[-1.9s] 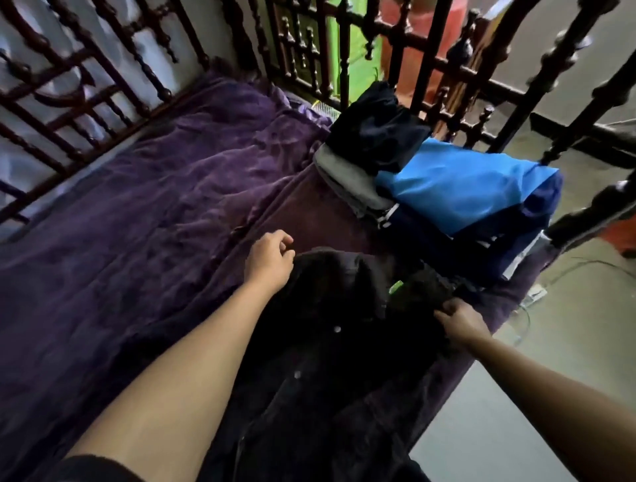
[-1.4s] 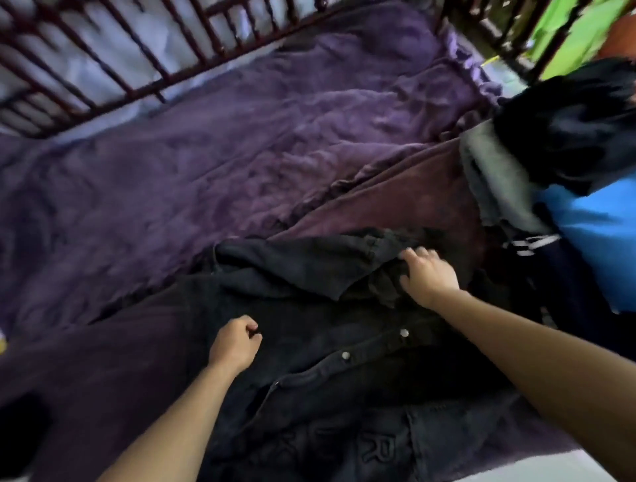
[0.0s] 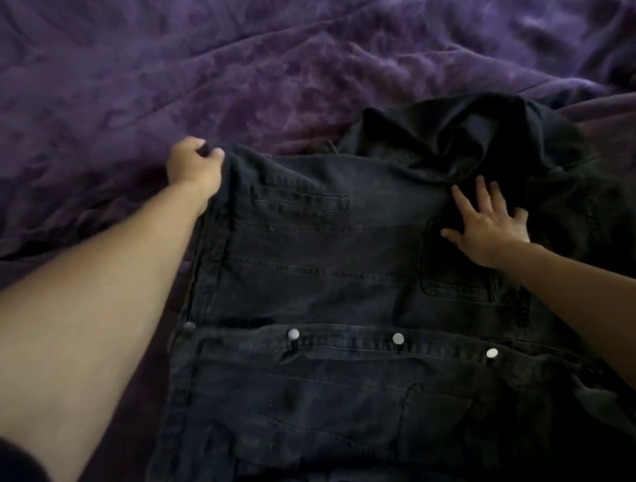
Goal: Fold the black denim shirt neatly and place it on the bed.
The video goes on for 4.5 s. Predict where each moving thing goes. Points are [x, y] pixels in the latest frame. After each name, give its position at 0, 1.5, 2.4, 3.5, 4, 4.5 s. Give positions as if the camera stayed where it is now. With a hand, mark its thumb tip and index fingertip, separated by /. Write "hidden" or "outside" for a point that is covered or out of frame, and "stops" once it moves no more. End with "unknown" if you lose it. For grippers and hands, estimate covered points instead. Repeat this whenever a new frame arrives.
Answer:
black denim shirt: [383, 308] [394, 381] [400, 385] [392, 387] [391, 402] [392, 370]
left hand: [219, 146]/[207, 147] outside outside outside [185, 477]/[167, 451] outside/[251, 470]
right hand: [444, 228]/[459, 184] outside outside outside outside/[497, 457] outside

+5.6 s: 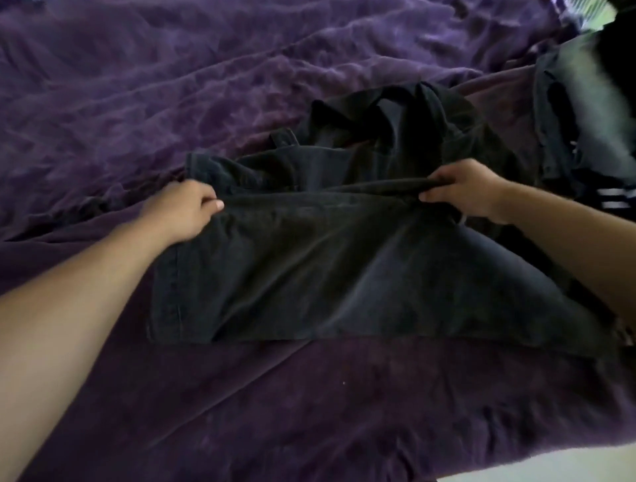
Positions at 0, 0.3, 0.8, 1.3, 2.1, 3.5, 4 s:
black denim shirt: [373, 238] [374, 222] [378, 217] [373, 214] [356, 237] [376, 218] [287, 238]
left hand: [224, 202]/[219, 211] [263, 185]/[255, 172] [283, 123]/[266, 120] [181, 158]/[186, 145] [174, 230]/[157, 197] [309, 245]/[320, 241] [234, 283]/[227, 269]
right hand: [418, 198]/[419, 196] [393, 175]/[393, 151] [438, 102]/[449, 91] [455, 192]/[452, 184] [370, 222]/[371, 184] [457, 226]/[475, 205] [312, 235]/[308, 203]

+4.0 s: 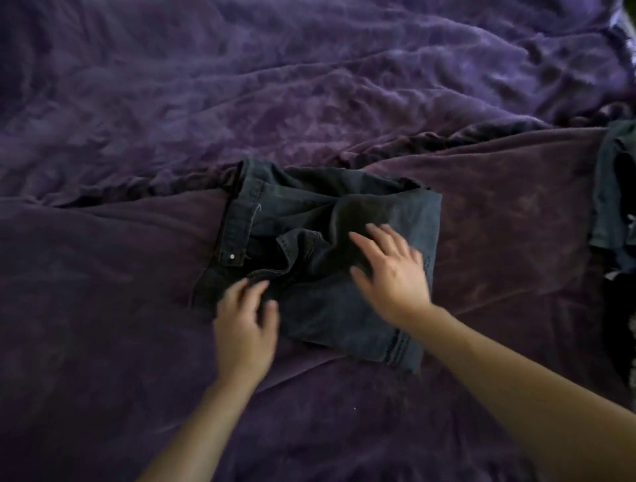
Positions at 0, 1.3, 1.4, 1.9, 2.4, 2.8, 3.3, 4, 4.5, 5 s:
black denim shirt: [328, 263] [348, 260] [349, 261] [329, 261] [248, 246] [266, 247] [271, 252] [228, 340] outside hidden
left hand: [271, 300]/[264, 282] [364, 300]/[360, 260] [364, 301]/[360, 262] [303, 271]/[307, 262] [144, 278]/[152, 269] [239, 287]/[227, 252] [264, 164]/[231, 142] [204, 320]/[223, 242] outside/[380, 432] unknown
right hand: [354, 266]/[355, 232] [430, 236]/[448, 204] [463, 253]/[497, 234] [385, 259]/[414, 240] [223, 229]/[227, 209] [271, 234]/[285, 203] [321, 185]/[368, 167] [302, 378]/[298, 354] outside unknown

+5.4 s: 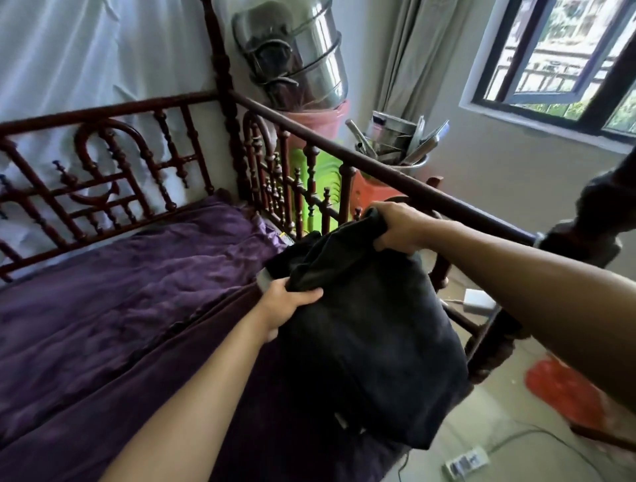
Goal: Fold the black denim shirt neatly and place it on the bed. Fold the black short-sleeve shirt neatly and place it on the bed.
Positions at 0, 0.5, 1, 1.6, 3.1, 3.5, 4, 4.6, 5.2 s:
black denim shirt: [373, 333] [358, 332] [354, 343] [355, 334] hidden hidden hidden hidden hidden
left hand: [323, 296]/[320, 287] [317, 281]/[304, 264] [328, 307]/[315, 300] [340, 350]/[323, 344] unknown
right hand: [375, 250]/[370, 226] [344, 290]/[339, 266] [343, 317]/[345, 303] [344, 317]/[345, 299] unknown

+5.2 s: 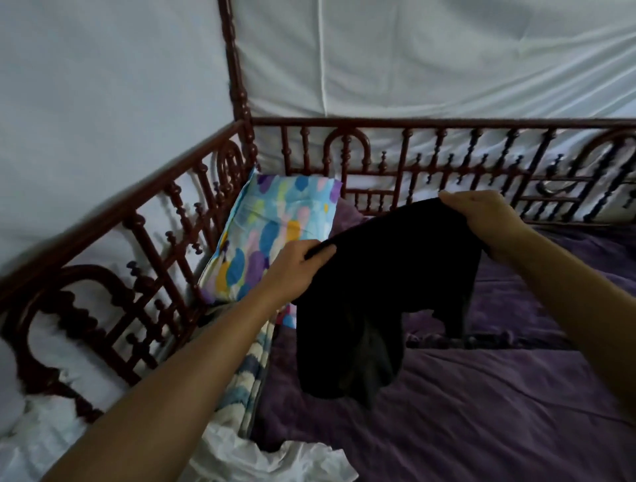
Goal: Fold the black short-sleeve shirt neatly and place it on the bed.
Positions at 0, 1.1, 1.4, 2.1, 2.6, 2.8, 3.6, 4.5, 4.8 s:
black short-sleeve shirt: [378, 283] [536, 352] [541, 369] outside outside [607, 472] [550, 408] [553, 387] [554, 436]
left hand: [336, 248]/[327, 266] [475, 357]/[481, 363] [446, 275]/[446, 292] [500, 404]/[494, 398] outside outside [469, 338]/[462, 344] [469, 320]/[480, 316] [460, 366]/[457, 356]
right hand: [438, 195]/[437, 216] [579, 229]/[550, 244] outside outside outside outside outside [617, 387]/[617, 395] outside

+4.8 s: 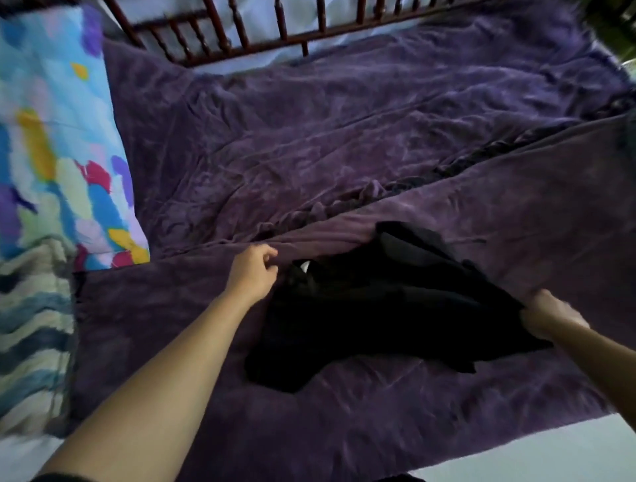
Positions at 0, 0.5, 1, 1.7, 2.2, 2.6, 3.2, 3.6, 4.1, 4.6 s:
black short-sleeve shirt: [383, 308] [360, 312] [359, 302] hidden hidden [554, 439] [594, 317] [527, 309] [492, 313] [493, 282]
left hand: [275, 267]/[275, 253] [300, 273]/[282, 272] [308, 252]/[309, 257] unknown
right hand: [525, 311]/[539, 304] [351, 270]/[362, 254] [415, 234]/[411, 233] unknown

